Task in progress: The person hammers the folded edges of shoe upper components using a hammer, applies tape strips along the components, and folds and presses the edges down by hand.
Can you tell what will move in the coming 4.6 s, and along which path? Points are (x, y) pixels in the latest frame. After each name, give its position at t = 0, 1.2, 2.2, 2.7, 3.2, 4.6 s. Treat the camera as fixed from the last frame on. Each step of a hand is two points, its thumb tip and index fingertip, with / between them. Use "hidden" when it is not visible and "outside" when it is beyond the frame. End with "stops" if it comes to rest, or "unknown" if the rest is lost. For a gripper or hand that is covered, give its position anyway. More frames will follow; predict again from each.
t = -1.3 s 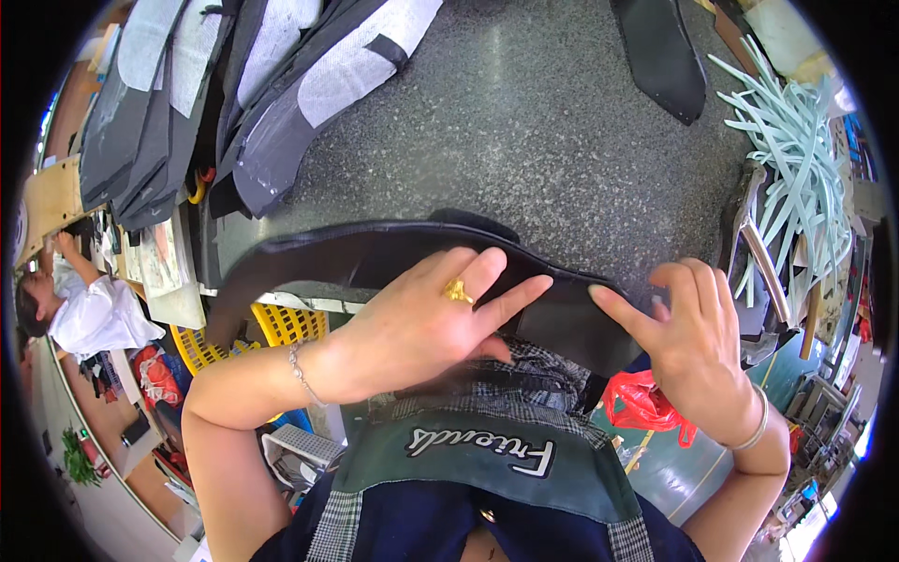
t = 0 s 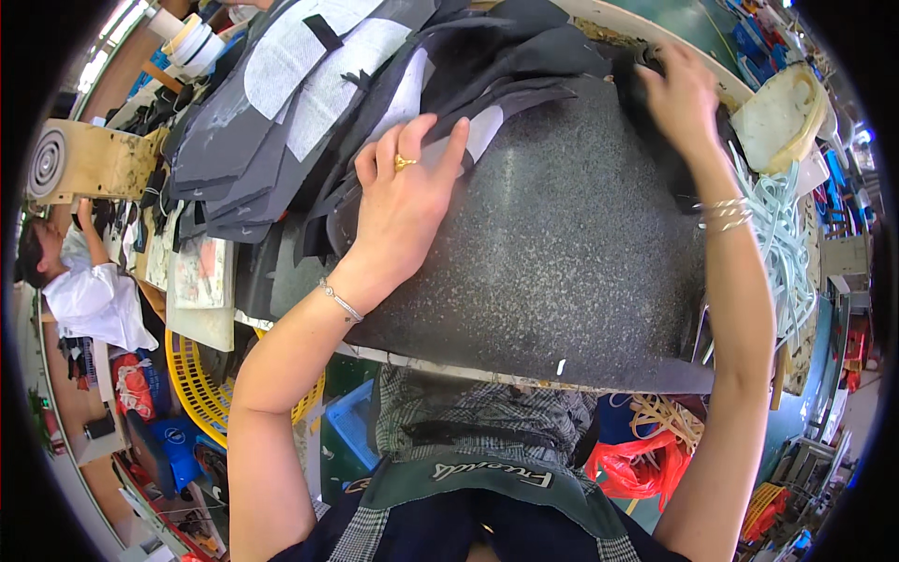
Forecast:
grey shoe component with white patch: (442, 152) (542, 341) (517, 345) hidden hidden hidden
light blue tape strip: hidden (768, 225) (560, 304) (564, 287) hidden (588, 294)
left hand: (431, 186)/(467, 128) (506, 380)/(557, 351) (516, 303)/(513, 286) (521, 265)/(516, 264) (611, 432)/(649, 314) (584, 288)/(584, 267)
right hand: (630, 71)/(637, 48) (755, 229)/(761, 223) (573, 371)/(557, 348) (656, 337)/(679, 322) (642, 349)/(659, 358) (634, 375)/(637, 390)

